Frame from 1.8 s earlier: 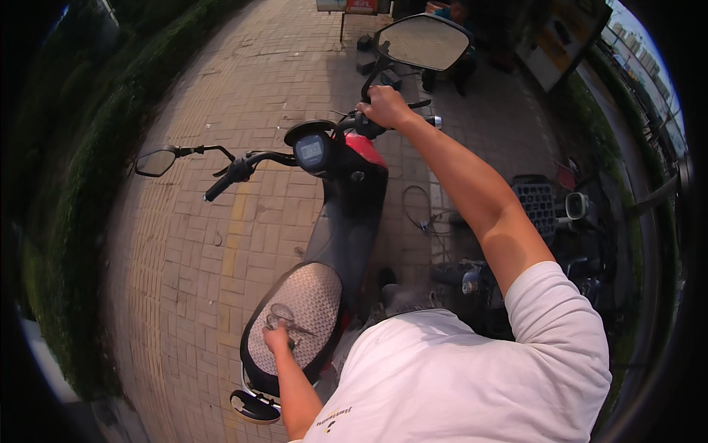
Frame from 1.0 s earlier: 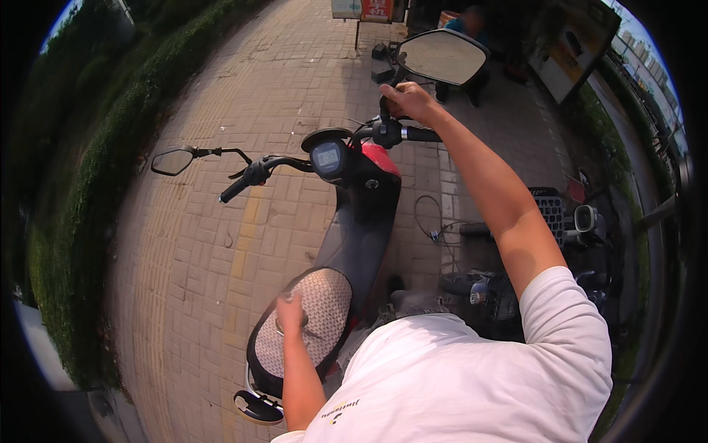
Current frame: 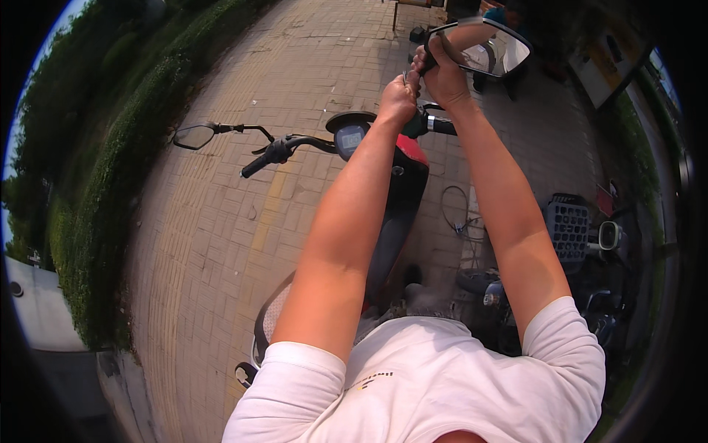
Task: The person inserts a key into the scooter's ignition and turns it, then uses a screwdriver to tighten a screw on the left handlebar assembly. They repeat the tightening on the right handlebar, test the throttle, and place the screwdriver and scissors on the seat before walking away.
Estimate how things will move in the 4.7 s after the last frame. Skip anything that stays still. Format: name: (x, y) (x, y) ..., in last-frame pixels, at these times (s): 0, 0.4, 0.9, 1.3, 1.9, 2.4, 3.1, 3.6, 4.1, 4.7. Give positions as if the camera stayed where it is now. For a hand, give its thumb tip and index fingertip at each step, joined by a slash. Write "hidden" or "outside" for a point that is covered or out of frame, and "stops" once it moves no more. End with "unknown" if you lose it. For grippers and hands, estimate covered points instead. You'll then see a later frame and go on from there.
green-handled screwdriver: (415, 115) (395, 116) (394, 182) (416, 152) (415, 155) (424, 201) (453, 90) (409, 103) (406, 109) (405, 118)
red and black electric scooter: (398, 205) (393, 204) (385, 215) (360, 208) (357, 210) (376, 198) (438, 153) (427, 151) (410, 156) (382, 142)
left hand: (417, 68)/(419, 86) (397, 70)/(401, 84) (384, 142)/(401, 154) (397, 108)/(418, 120) (393, 114)/(416, 125) (388, 173)/(411, 168) (404, 125)/(387, 125) (403, 129)/(376, 134) (411, 138)/(377, 150) (414, 135)/(384, 153)
right hand: (432, 36)/(429, 48) (423, 54)/(417, 58) (394, 104)/(418, 99) (405, 106)/(411, 107) (400, 108)/(411, 108) (417, 216)/(426, 185) (458, 93)/(445, 85) (415, 106)/(397, 101) (414, 110)/(396, 108) (420, 124)/(410, 117)

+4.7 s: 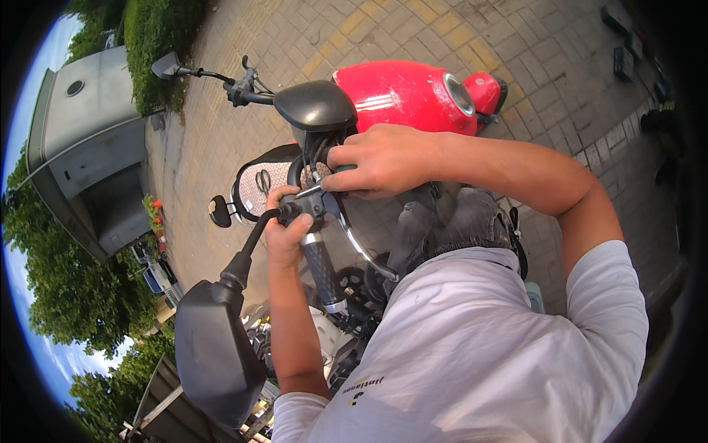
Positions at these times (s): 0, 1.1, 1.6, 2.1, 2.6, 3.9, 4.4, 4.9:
green-handled screwdriver: (337, 175) (392, 196) (362, 206) (363, 194) (364, 182) (390, 145) (389, 137) (434, 125)
red and black electric scooter: (343, 144) (343, 157) (333, 161) (338, 152) (331, 157) (303, 191) (300, 191) (341, 231)
left hand: (309, 216)/(294, 188) (283, 236)/(273, 201) (274, 253)/(271, 213) (277, 251)/(276, 215) (318, 219)/(308, 193) (343, 172)/(337, 150) (342, 167)/(339, 143) (334, 168)/(330, 145)
right hand: (359, 191)/(335, 185) (401, 213)/(388, 183) (367, 223)/(367, 195) (357, 210)/(354, 200) (373, 190)/(359, 175) (389, 154)/(375, 147) (389, 154)/(380, 143) (433, 145)/(426, 130)

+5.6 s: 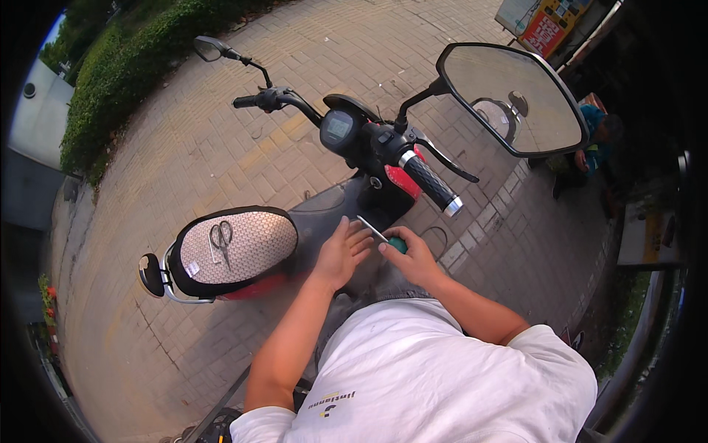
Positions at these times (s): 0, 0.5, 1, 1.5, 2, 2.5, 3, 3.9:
green-handled screwdriver: (389, 240) (262, 274) (234, 270) (215, 267) (217, 268) (217, 269) (225, 183) (246, 116)
red and black electric scooter: (343, 205) (316, 215) (318, 221) (316, 212) (308, 214) (306, 210) (308, 209) (319, 193)
left hand: (343, 216)/(362, 221) (246, 249)/(255, 255) (223, 252)/(210, 249) (219, 241)/(216, 248) (219, 242)/(215, 248) (218, 243)/(215, 250) (226, 153)/(230, 149) (276, 105)/(277, 90)
right hand: (379, 250)/(383, 238) (393, 170)/(416, 125) (392, 164)/(431, 138) (390, 157)/(434, 141) (386, 155)/(432, 147) (377, 160)/(428, 161) (372, 161)/(421, 158) (384, 154)/(418, 171)

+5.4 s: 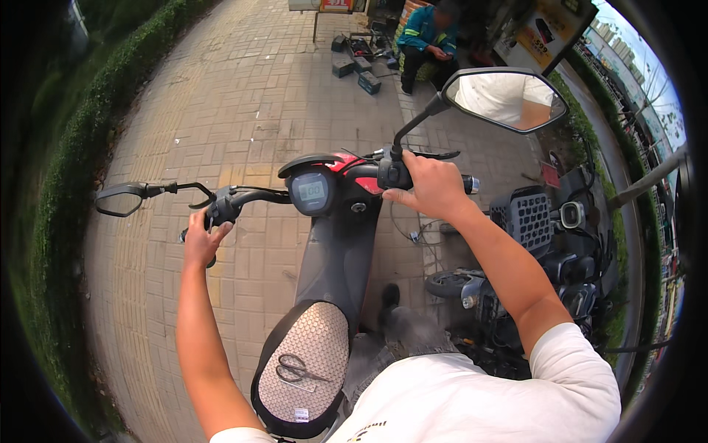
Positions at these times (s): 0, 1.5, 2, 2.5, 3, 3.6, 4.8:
red and black electric scooter: (337, 255) (321, 265) (337, 256) (341, 252) (344, 255) stops
left hand: (229, 226)/(209, 209) (235, 227)/(211, 208) (213, 213)/(212, 213) (210, 206)/(214, 212) (214, 213)/(211, 211) (207, 202)/(212, 213) (213, 207)/(213, 212)

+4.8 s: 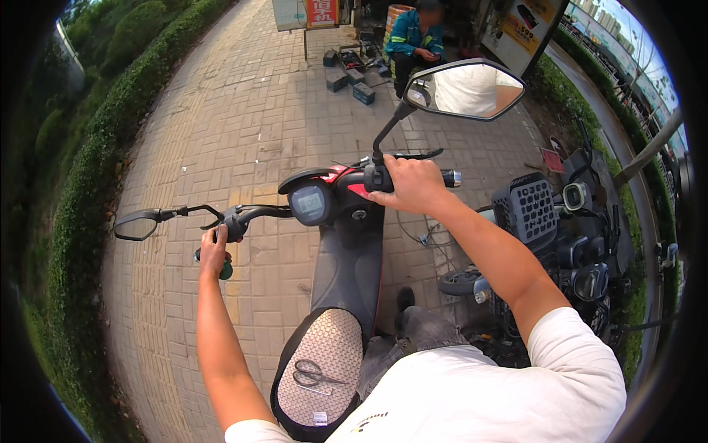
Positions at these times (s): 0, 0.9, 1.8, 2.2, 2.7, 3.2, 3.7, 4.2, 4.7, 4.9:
green-handled screwdriver: (223, 269) (213, 283) (323, 372) (326, 387) (328, 404) (331, 404) (333, 403) (336, 403) (343, 429) (336, 424)
silver hex key: (316, 390) (316, 390) hidden hidden hidden (307, 387) (314, 391) (312, 398) (316, 422) hidden
left hand: (222, 225)/(223, 230) (189, 250)/(200, 254) (299, 346)/(309, 348) (305, 364)/(312, 367) (318, 381)/(297, 389) (322, 380)/(306, 387) (323, 387)/(310, 391) (320, 392)/(316, 394) (321, 417)/(314, 419) (324, 413)/(310, 416)
right hand: (374, 198)/(390, 158) (379, 199)/(388, 157) (380, 194)/(393, 161) (381, 196)/(392, 160) (384, 192)/(389, 149) (387, 180)/(388, 139) (383, 187)/(388, 145) (385, 179)/(386, 136) (383, 170)/(387, 128) (368, 233)/(368, 203)

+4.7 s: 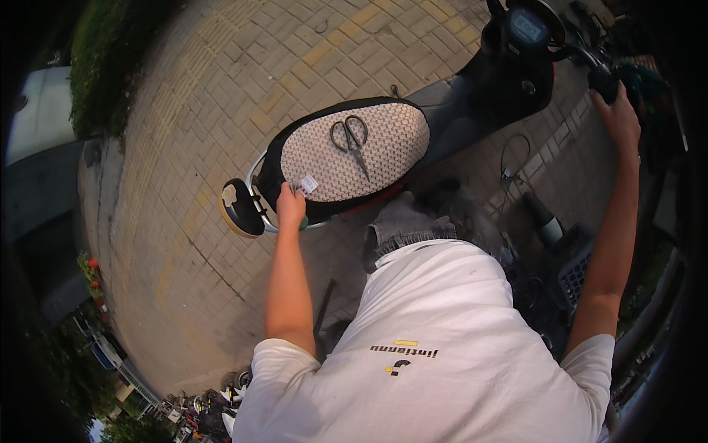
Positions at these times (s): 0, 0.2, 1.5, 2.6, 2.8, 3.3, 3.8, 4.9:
green-handled screwdriver: (302, 219) (302, 210) (331, 185) (594, 192) (616, 214) (645, 177) (653, 180) (668, 188)
black-handled scissors: (353, 143) (353, 143) (535, 192) (618, 239) (629, 237) (661, 200) (662, 200) (676, 201)
silver hex key: (294, 188) hidden hidden (662, 217) (669, 224) hidden hidden hidden
left hand: (300, 190)/(290, 186) (306, 189)/(291, 181) (357, 161)/(351, 170) (603, 193)/(596, 191) (625, 215)/(615, 216) (648, 186)/(644, 185) (654, 187)/(652, 187) (669, 195)/(667, 195)
right hand: (593, 88)/(617, 79) (559, 95)/(576, 83) (520, 203)/(516, 202) (618, 248)/(611, 241) (627, 250)/(619, 245) (653, 225)/(651, 216) (657, 205)/(653, 202) (670, 208)/(668, 206)

